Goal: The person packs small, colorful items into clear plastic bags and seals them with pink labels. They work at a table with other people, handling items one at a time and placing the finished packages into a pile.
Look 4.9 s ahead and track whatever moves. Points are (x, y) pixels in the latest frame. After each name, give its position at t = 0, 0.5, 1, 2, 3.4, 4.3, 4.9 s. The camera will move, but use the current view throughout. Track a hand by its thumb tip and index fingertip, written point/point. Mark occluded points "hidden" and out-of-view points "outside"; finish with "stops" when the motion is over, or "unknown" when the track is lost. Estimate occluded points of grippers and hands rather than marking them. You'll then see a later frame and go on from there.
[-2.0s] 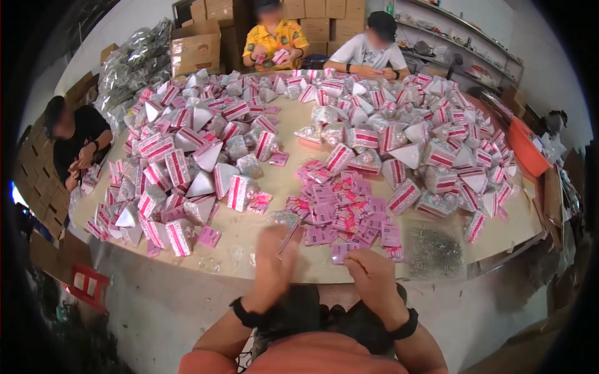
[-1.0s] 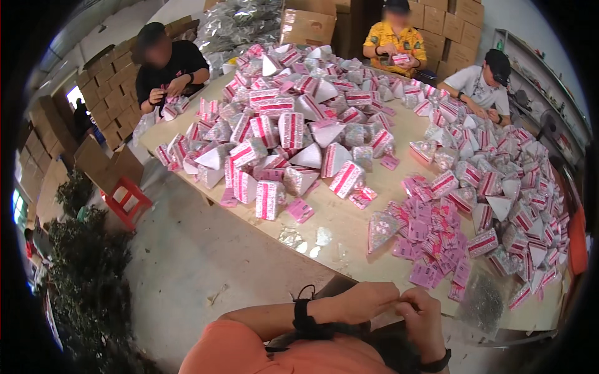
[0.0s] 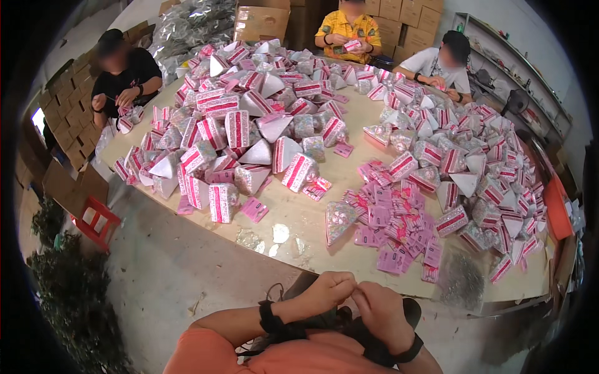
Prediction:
wrapped cake-slice toy: (339, 221) (341, 217) (336, 233) (348, 231) (344, 224) (340, 220) (224, 74)
left hand: (354, 284)/(348, 296) (337, 229)/(333, 205) (335, 251)/(332, 212) (331, 229)/(330, 210) (347, 244)/(318, 207) (344, 241)/(322, 208) (232, 119)/(212, 105)
right hand: (356, 296)/(360, 291) (362, 293)/(366, 286) (364, 288)/(367, 281) (366, 258)/(363, 248) (366, 252)/(363, 249) (360, 236)/(364, 230) (381, 263)/(377, 260)

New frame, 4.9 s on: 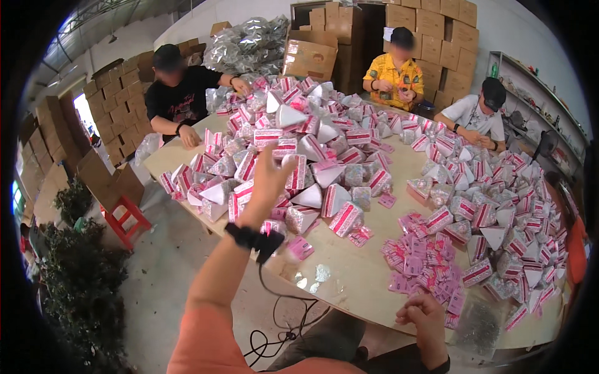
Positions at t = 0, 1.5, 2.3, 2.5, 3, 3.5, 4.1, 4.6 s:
wrapped cake-slice toy: (291, 117) (276, 118) hidden hidden hidden hidden hidden hidden
pile of wrapped cake-slice toys: (285, 154) (285, 154) (278, 162) (271, 157) (256, 146) (257, 144) (261, 136) (279, 150)
left hand: (294, 160)/(275, 143) (179, 224)/(169, 220) (186, 179)/(173, 182) (184, 175)/(171, 179) (189, 159)/(178, 161) (186, 162)/(182, 160) (182, 188)/(175, 183) (205, 199)/(193, 192)
right hand: (410, 308)/(407, 305) (291, 275)/(273, 250) (255, 249)/(237, 231) (243, 230)/(227, 218) (227, 210)/(210, 193) (224, 195)/(212, 179) (313, 187)/(319, 180) (328, 236)/(355, 223)

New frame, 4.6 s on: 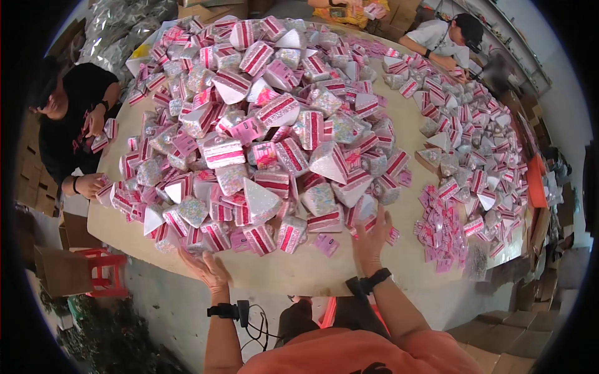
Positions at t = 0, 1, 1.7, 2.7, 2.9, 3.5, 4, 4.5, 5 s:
pile of wrapped cake-slice toys: (257, 140) (235, 136) (217, 146) (256, 138) (256, 138) (266, 130) (290, 138) stops
left hand: (206, 252)/(180, 248) (262, 253)/(232, 232) (158, 251)/(147, 257) (143, 250)/(137, 248) (157, 267)/(149, 259) (335, 277)/(324, 261) (316, 273)/(304, 258) (316, 271)/(308, 258) (311, 257)/(305, 246)
right hand: (355, 225)/(379, 208) (275, 223)/(286, 201) (264, 270)/(247, 261) (306, 290)/(299, 281) (353, 301)/(351, 296) (363, 281)/(354, 273) (406, 292)/(396, 291) (412, 300)/(405, 297) (404, 287)/(401, 283)

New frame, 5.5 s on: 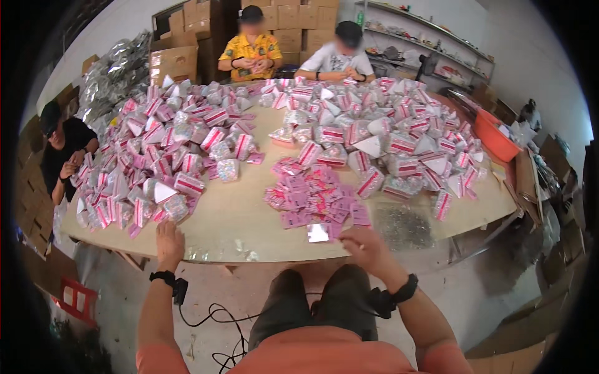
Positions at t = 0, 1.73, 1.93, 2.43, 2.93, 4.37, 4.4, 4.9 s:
pink label tag: hidden hidden hidden hidden (284, 160) (319, 194) (319, 195) (342, 224)
left hand: (178, 233)/(175, 225) (261, 247)/(256, 235) (264, 247)/(257, 235) (264, 243)/(260, 232) (280, 169)/(277, 158) (312, 194)/(319, 188) (313, 196)/(320, 190) (316, 214)/(313, 204)
right hand: (345, 243)/(342, 237) (421, 212)/(422, 213) (421, 210)/(420, 212) (417, 206)/(418, 205) (410, 214)/(412, 211) (350, 209)/(350, 208) (349, 209)/(349, 209) (350, 206)/(349, 203)

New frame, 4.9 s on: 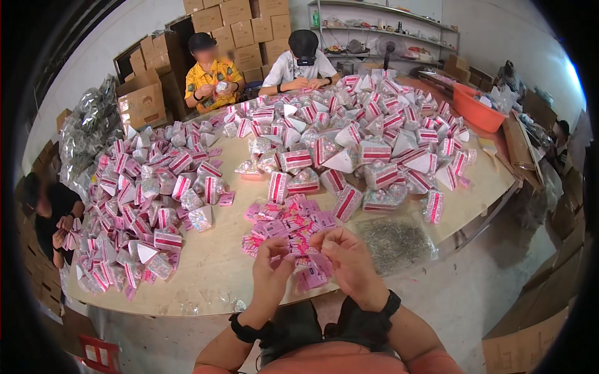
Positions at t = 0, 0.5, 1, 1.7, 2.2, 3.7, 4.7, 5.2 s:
pink label tag: (321, 262) (321, 281) (329, 294) (303, 282) hidden (346, 294) (288, 286) (286, 286)
wrapped cake-slice toy: (347, 203) (347, 203) (347, 203) (347, 203) (347, 193) (311, 273) (261, 262) (261, 262)
left hand: (293, 256)/(288, 244) (304, 255)/(300, 257) (300, 276)/(302, 262) (302, 262)/(300, 274) (352, 200)/(340, 180) (283, 260)/(322, 243) (278, 280)/(236, 236) (280, 279)/(234, 238)
right hand: (325, 244)/(323, 240) (312, 254)/(309, 257) (307, 269)/(307, 278) (310, 280)/(313, 275) (375, 271)/(373, 267) (337, 261)/(331, 260) (291, 279)/(285, 271) (290, 277)/(284, 271)

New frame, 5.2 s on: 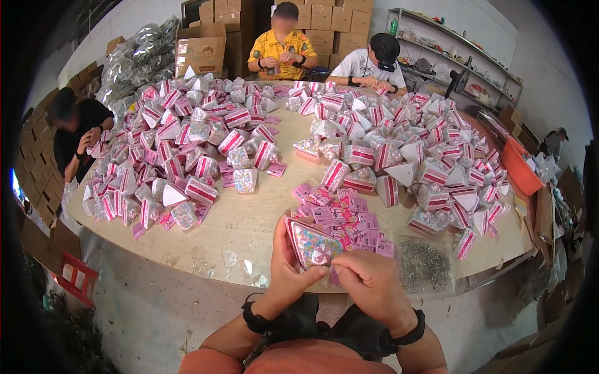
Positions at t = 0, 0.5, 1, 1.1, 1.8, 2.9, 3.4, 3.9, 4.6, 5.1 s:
pink label tag: (334, 277) (334, 275) (334, 275) (334, 275) (334, 275) (333, 276) (342, 279) (330, 283) (297, 299) (262, 263)
wrapped cake-slice toy: (312, 245) (312, 245) (312, 245) (312, 244) (310, 245) (310, 247) (317, 241) (297, 249) (318, 319) (257, 253)
left hand: (329, 268)/(288, 211) (333, 267)/(288, 215) (335, 262)/(288, 218) (334, 261)/(288, 218) (331, 262)/(285, 220) (331, 261)/(290, 222) (334, 260)/(294, 220) (275, 255)/(262, 220) (311, 318)/(313, 278) (235, 237)/(261, 235)
right hand: (341, 269)/(337, 261) (342, 270)/(339, 260) (342, 266)/(342, 260) (342, 265)/(342, 259) (343, 265)/(342, 261) (339, 258)/(340, 258) (348, 259)/(348, 256) (343, 278)/(340, 271) (306, 279)/(305, 273) (334, 279)/(331, 269)

